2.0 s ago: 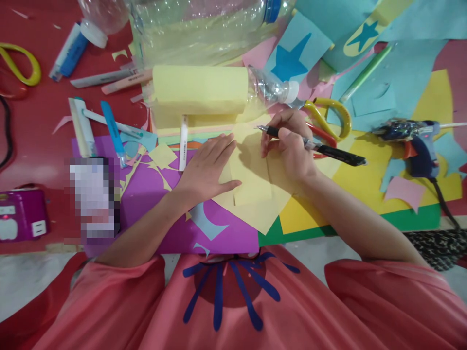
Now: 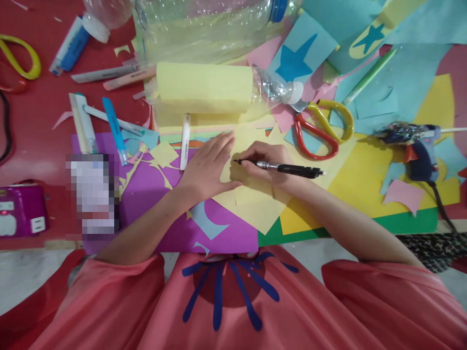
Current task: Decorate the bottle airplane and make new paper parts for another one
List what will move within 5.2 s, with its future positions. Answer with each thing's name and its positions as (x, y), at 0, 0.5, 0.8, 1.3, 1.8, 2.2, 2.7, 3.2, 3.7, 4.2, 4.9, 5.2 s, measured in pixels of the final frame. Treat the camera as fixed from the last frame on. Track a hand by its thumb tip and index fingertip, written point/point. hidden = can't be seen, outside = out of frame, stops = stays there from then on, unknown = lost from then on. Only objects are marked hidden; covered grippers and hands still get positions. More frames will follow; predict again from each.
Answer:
black pen: (281, 168) (280, 170) (279, 169) (281, 167) (281, 166) (279, 168) (282, 167) (290, 161) (286, 162) (311, 153) (302, 152) (306, 149)
folded pale yellow paper piece: (250, 182) (251, 182) (251, 182) (252, 179) (251, 177) (252, 177) (252, 175) (251, 172) stops
right hand: (241, 164)/(240, 165) (241, 168)/(240, 169) (240, 167)/(240, 170) (243, 161)/(240, 163) (246, 160)/(244, 163) (246, 160)/(246, 163) (247, 157)/(248, 162) (250, 154)/(255, 158) (250, 154)/(254, 159) (268, 144)/(271, 150) (261, 147)/(269, 152) (263, 145)/(272, 152)

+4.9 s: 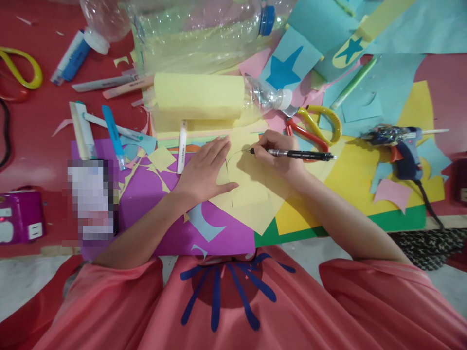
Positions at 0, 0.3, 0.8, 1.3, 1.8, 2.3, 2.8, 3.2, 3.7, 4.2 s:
black pen: (293, 155) (297, 152) (303, 147) (309, 139) (308, 135) (327, 131) (280, 163) (281, 162) (271, 163) (288, 162)
right hand: (255, 150)/(262, 155) (257, 148)/(265, 155) (264, 149)/(272, 153) (268, 149)/(277, 153) (271, 150)/(280, 155) (276, 132)/(277, 146) (257, 143)/(247, 140) (259, 150)/(254, 138) (252, 151)/(250, 139) (261, 149)/(262, 135)

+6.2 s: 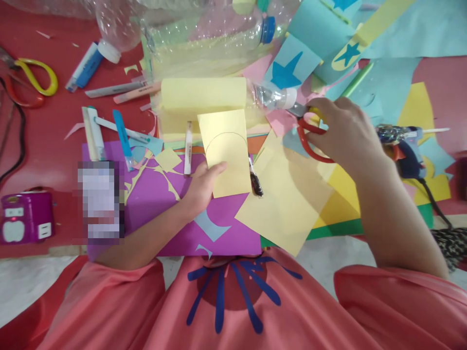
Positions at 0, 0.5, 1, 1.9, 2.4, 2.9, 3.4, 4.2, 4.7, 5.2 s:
folded pale yellow paper piece: (225, 153) (225, 154) (228, 157) (228, 158) (229, 158) (228, 161) (230, 166) (231, 156) (235, 136) (235, 142)
scissors with red and yellow handles: (308, 122) (341, 198) (291, 198) (282, 194) (285, 194) (285, 194) (287, 193) (295, 187) (287, 183) (290, 180)
left hand: (231, 162)/(233, 162) (231, 160)/(233, 157) (232, 164)/(232, 157) (235, 165)/(236, 162) (234, 166)/(235, 163) (235, 169)/(235, 163) (235, 174)/(230, 166) (213, 141)/(231, 155) (229, 164)/(232, 171) (232, 165)/(231, 166)
right hand: (309, 134)/(307, 109) (357, 209)/(325, 205) (291, 205)/(278, 211) (284, 193)/(276, 207) (286, 194)/(271, 204) (303, 202)/(272, 204) (306, 200)/(276, 207) (311, 189)/(279, 198) (319, 190)/(271, 191) (333, 184)/(273, 194)

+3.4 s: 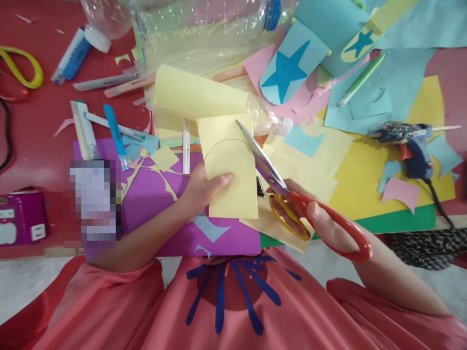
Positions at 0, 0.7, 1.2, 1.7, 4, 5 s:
folded pale yellow paper piece: (229, 166) (230, 156) (235, 135) (234, 141) (199, 157) (196, 152)
scissors with red and yellow handles: (289, 195) (297, 189) (289, 185) (293, 183) (266, 194) (273, 194)
left hand: (235, 175)/(229, 166) (211, 140)/(230, 154) (228, 164)/(231, 171) (231, 166)/(230, 165) (224, 168)/(218, 187) (223, 164)/(215, 188)
right hand: (310, 205)/(277, 209) (315, 193)/(280, 200) (324, 195)/(272, 193) (341, 191)/(274, 197) (308, 208)/(258, 212) (298, 205)/(265, 210)

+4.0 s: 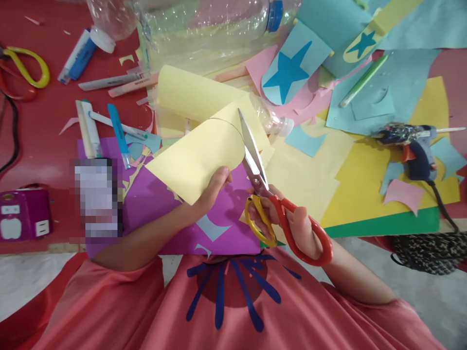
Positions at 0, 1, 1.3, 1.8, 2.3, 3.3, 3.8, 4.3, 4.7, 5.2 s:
folded pale yellow paper piece: (201, 157) (197, 151) (196, 147) (194, 160) (195, 155) (196, 143) (202, 150) (201, 145) (205, 145) (179, 131)
scissors with red and yellow handles: (266, 193) (273, 193) (273, 194) (269, 194) (273, 195) (279, 195) (284, 195) (285, 195) (288, 195) (294, 187)
left hand: (224, 167)/(219, 186) (223, 163)/(215, 187) (218, 163)/(212, 186) (228, 167)/(210, 188) (227, 166)/(213, 185) (222, 161)/(210, 188) (230, 172)/(210, 192) (226, 170)/(212, 188) (223, 167)/(212, 186) (205, 153)/(210, 160)
right hand: (308, 207)/(258, 211) (298, 204)/(265, 210) (297, 207)/(257, 202) (307, 211)/(261, 220) unknown

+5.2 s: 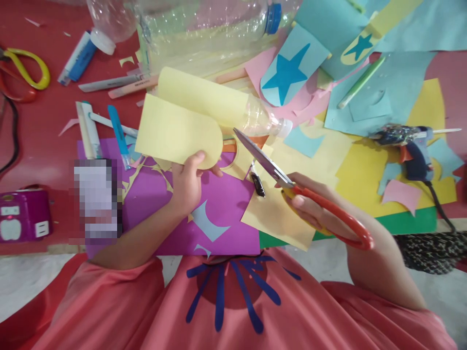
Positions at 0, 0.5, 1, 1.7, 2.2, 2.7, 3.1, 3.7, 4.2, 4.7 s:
folded pale yellow paper piece: (179, 132) (177, 129) (226, 145) (240, 163) (230, 167) (233, 145) (228, 152) (225, 150) (222, 146) (224, 151)
scissors with red and yellow handles: (293, 188) (294, 134) (292, 126) (292, 126) (292, 126) (292, 126) (292, 126) (293, 127) (303, 128) (328, 162)
small bottle wrapped in yellow paper: (217, 102) (213, 75) (215, 81) stops
left hand: (205, 154)/(209, 161) (203, 150)/(204, 150) (234, 168)/(220, 148) (225, 156)/(219, 139) (222, 149)/(203, 142) (224, 157)/(219, 148) (230, 166)/(235, 152) (225, 165)/(229, 148) (224, 164)/(225, 144) (225, 171)/(225, 149)
right hand: (289, 200)/(278, 195) (280, 149)/(288, 140) (296, 130)/(291, 121) (248, 155)/(250, 134) (259, 150)/(262, 160) (247, 164)/(242, 162) (257, 153)/(244, 153) (309, 146)/(293, 117) (316, 143)/(305, 123) (316, 181)/(317, 160)

